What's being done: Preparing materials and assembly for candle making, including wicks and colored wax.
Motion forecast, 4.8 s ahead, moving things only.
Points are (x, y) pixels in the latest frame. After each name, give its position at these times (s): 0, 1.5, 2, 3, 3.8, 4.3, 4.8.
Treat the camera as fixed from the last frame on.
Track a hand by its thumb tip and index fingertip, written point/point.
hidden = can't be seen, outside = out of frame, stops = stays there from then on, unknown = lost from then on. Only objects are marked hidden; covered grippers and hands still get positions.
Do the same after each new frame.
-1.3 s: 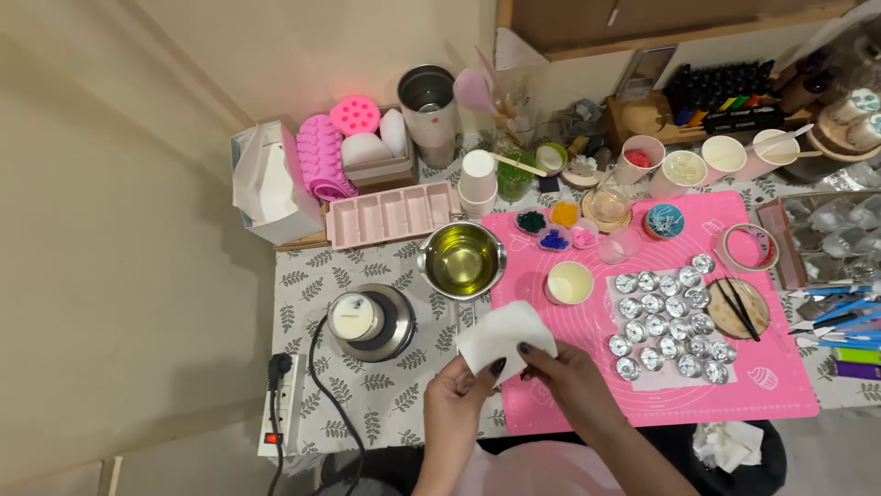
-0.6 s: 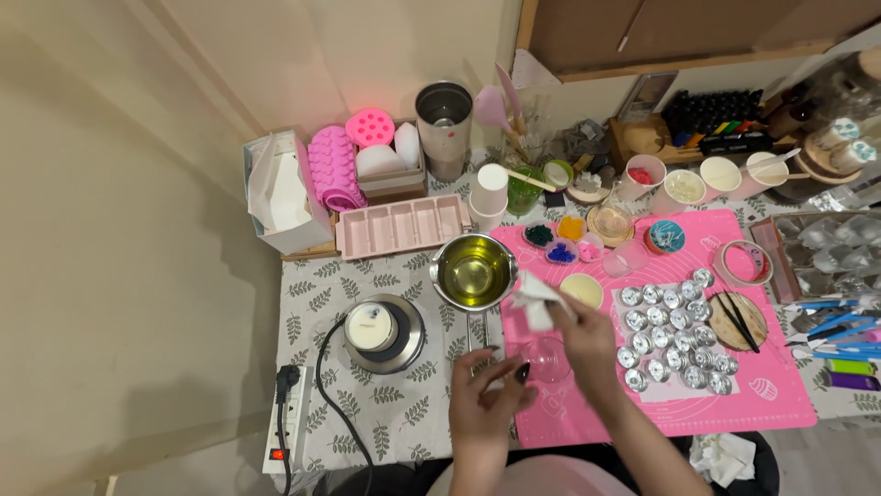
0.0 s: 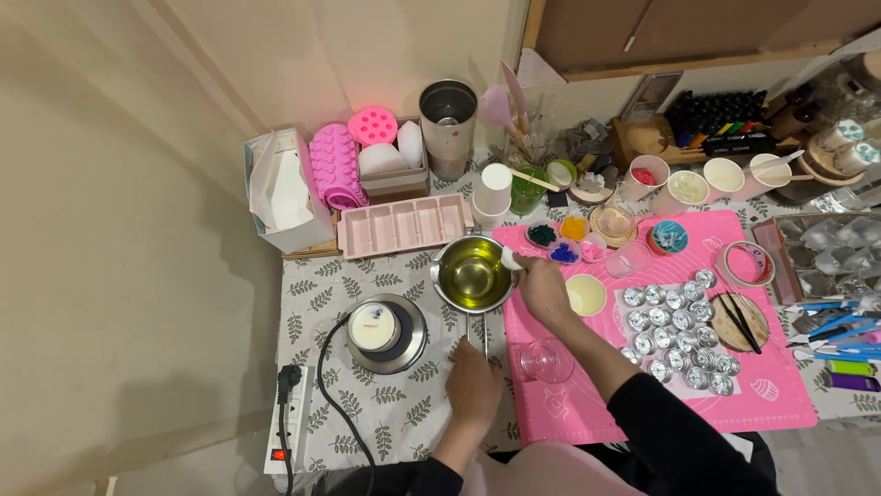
white paper tissue: (511, 259) (540, 337) (487, 432) (441, 431) (408, 389) stops
left hand: (496, 368)/(463, 342) (445, 373)/(414, 362) (396, 339)/(347, 314) (373, 332)/(344, 316) (391, 343)/(355, 315) stops
right hand: (523, 267)/(514, 254) (557, 344)/(548, 342) (505, 423)/(481, 416) (459, 426)/(449, 379) (423, 394)/(419, 354) stops

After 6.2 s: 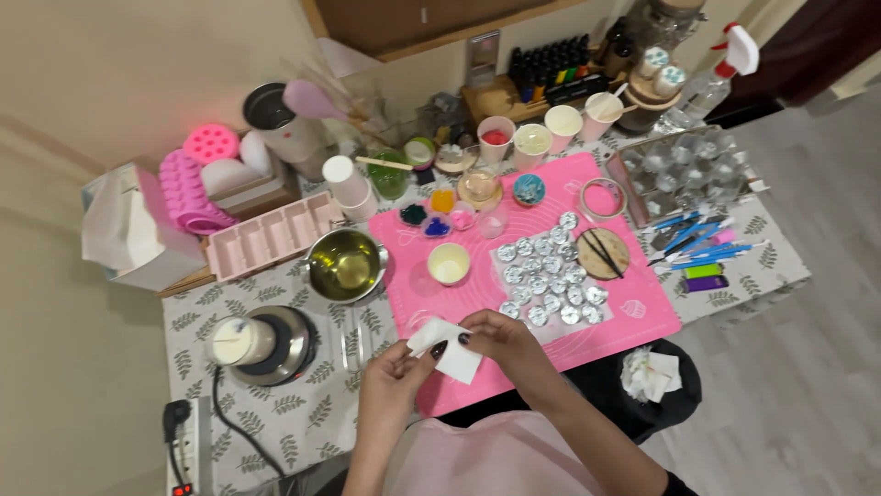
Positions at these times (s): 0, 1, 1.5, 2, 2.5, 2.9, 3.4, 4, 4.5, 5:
white paper tissue: (447, 347) (477, 296) (510, 256) (504, 253) (511, 245) (496, 242) (450, 250) (533, 247) (487, 237) (519, 231)
clear glass stirring rod: hidden hidden (559, 262) (522, 278) (496, 255) (499, 266) (513, 290) (531, 245) (522, 277) (544, 265)
left hand: (433, 353)/(436, 352) (466, 305)/(468, 321) (501, 272)/(492, 261) (495, 276)/(508, 261) (503, 252)/(516, 253) (492, 252)/(502, 248) (447, 257)/(458, 266) (521, 262)/(536, 260) (482, 248)/(493, 243) (515, 242)/(529, 245)
right hand: (466, 340)/(457, 334) (623, 264)/(634, 265) (591, 258)/(576, 272) (545, 290)/(532, 305) (539, 289)/(532, 306) (551, 304)/(548, 296) (570, 316)/(563, 318) (564, 284)/(559, 302) (567, 308)/(561, 308) (583, 294)/(583, 310)

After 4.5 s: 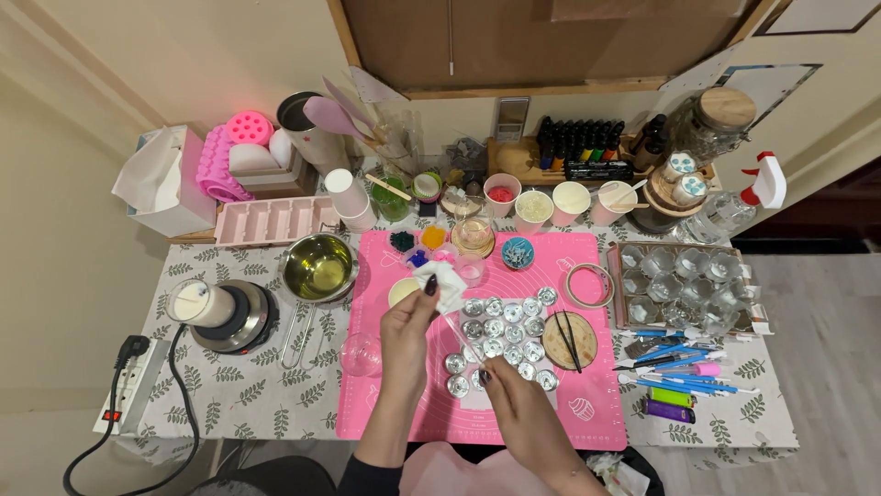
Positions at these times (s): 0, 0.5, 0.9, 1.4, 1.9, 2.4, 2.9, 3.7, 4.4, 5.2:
white paper tissue: (440, 285) (470, 289) (486, 291) (443, 276) (473, 292) (471, 296) (421, 269) (504, 305) (422, 250) (463, 273)
clear glass stirring rod: (460, 335) (479, 331) (479, 310) (477, 344) (482, 341) (458, 302) (473, 305) (495, 310) (477, 332) (488, 326)
left hand: (431, 295)/(446, 293) (462, 299)/(476, 307) (480, 301)/(492, 304) (433, 283)/(448, 287) (461, 300)/(479, 298) (465, 313)/(478, 312) (405, 285)/(427, 290) (506, 311)/(515, 308) (419, 258)/(431, 260) (462, 291)/(476, 300)
right hand: (490, 380)/(486, 378) (506, 373)/(499, 388) (509, 355)/(511, 341) (518, 394)/(510, 413) (509, 384)/(497, 395) (502, 360)/(504, 346) (540, 361)/(524, 359) (516, 358)/(501, 358) (527, 385)/(512, 399) (510, 377)/(496, 374)

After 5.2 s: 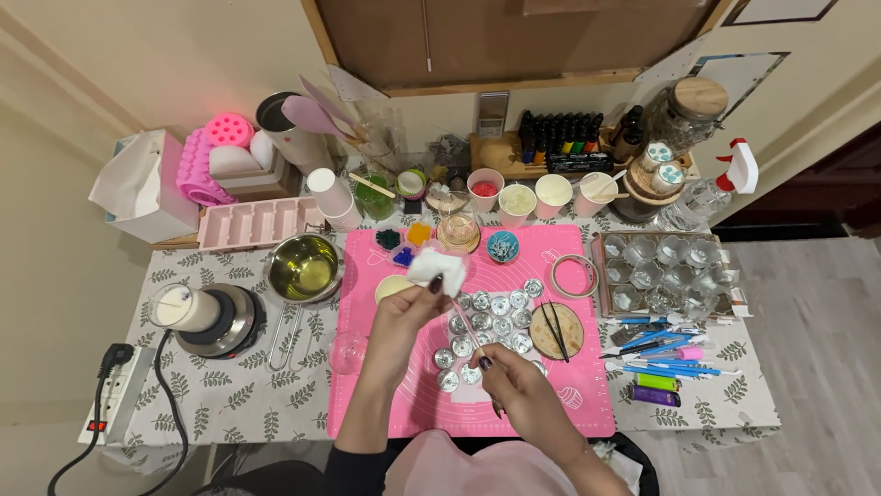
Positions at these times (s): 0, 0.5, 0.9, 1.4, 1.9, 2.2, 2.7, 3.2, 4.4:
white paper tissue: (438, 270) (475, 315) (449, 292) (386, 255) (482, 321) (466, 317) (435, 306) (510, 335) (556, 314)
clear glass stirring rod: (464, 322) (486, 336) (463, 329) (460, 351) (488, 327) (483, 303) (522, 331) hidden hidden
left hand: (437, 288)/(452, 297) (462, 334)/(470, 346) (447, 300)/(461, 308) (377, 260)/(392, 253) (469, 318)/(466, 335) (449, 313)/(471, 329) (423, 302)/(442, 314) (507, 343)/(504, 339) (342, 380)/(288, 341)
right hand: (487, 372)/(473, 369) (499, 369)/(486, 364) (504, 373)/(498, 389) (503, 399)/(494, 384) (513, 369)/(496, 372) (509, 362)/(497, 374) (551, 351)/(531, 358) (594, 385)/(595, 388) (522, 352)/(536, 344)

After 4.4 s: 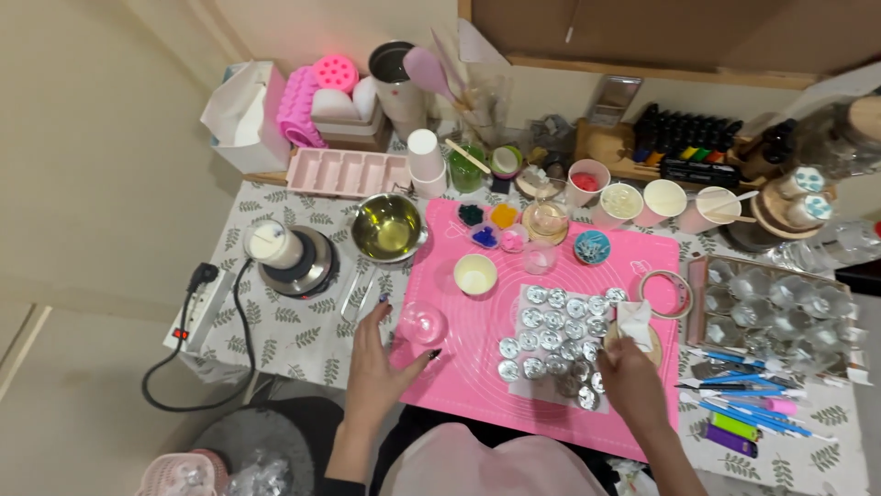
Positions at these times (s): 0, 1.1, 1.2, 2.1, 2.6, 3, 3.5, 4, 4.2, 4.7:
small translucent wax piece: hidden hidden hidden (603, 207) (612, 201) (538, 223) (492, 234) hidden hidden hidden
left hand: (424, 350)/(381, 303) (472, 270)/(451, 226) (479, 268)/(455, 227) (464, 246)/(436, 211) (481, 231)/(458, 198) (507, 232)/(500, 206) (483, 242)/(474, 220) (479, 255)/(475, 233) (483, 264)/(482, 240) (451, 310)/(467, 296)
right hand: (597, 357)/(612, 351) (601, 222)/(601, 204) (601, 217)/(602, 202) (601, 211)/(604, 205) (622, 198)/(621, 194) (558, 207)/(545, 206) (505, 235)/(493, 226) (546, 243)/(535, 234) (616, 289)/(607, 279) (627, 397)/(639, 392)

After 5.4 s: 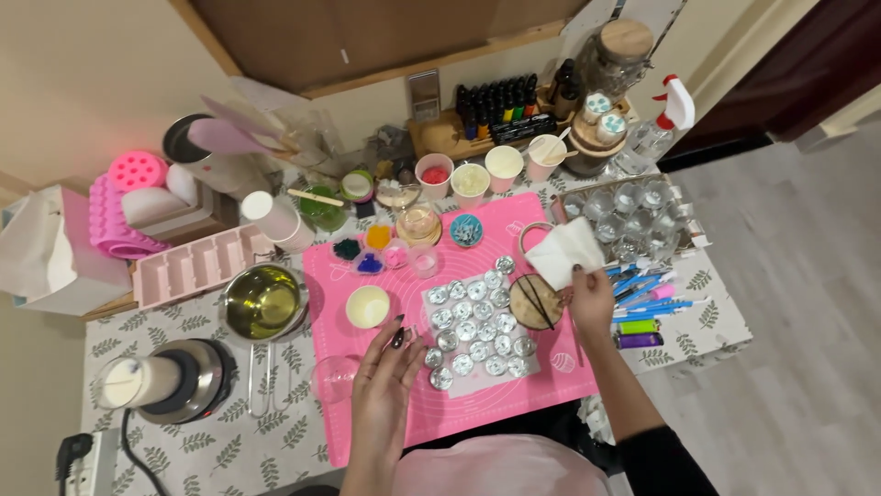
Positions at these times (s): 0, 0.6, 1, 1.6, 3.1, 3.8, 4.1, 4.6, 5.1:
white paper tissue: (564, 254) (718, 319) stops
black tweezers: (537, 302) (537, 302) (537, 302) (537, 302) (537, 302) (541, 285) (554, 279) (578, 269) (578, 269)
small metal scraper tool: hidden (612, 299) (612, 299) (604, 298) (534, 288) (553, 295) (587, 292) (576, 293) (560, 288)
left hand: (394, 344)/(398, 322) (479, 298)/(484, 283) (491, 306)/(493, 288) (479, 311)/(481, 294) (456, 320)/(465, 299) (525, 318)/(520, 301) (553, 306)/(554, 290) (531, 309)/(537, 286) (533, 307)/(539, 288)
right hand: (573, 267)/(570, 270) (710, 327)/(746, 336) (638, 293)/(639, 281) (611, 276)/(619, 278) (556, 311)/(538, 303) (550, 304)/(556, 300) (584, 303)/(595, 296) (579, 307)/(579, 295) (561, 303)/(560, 291)

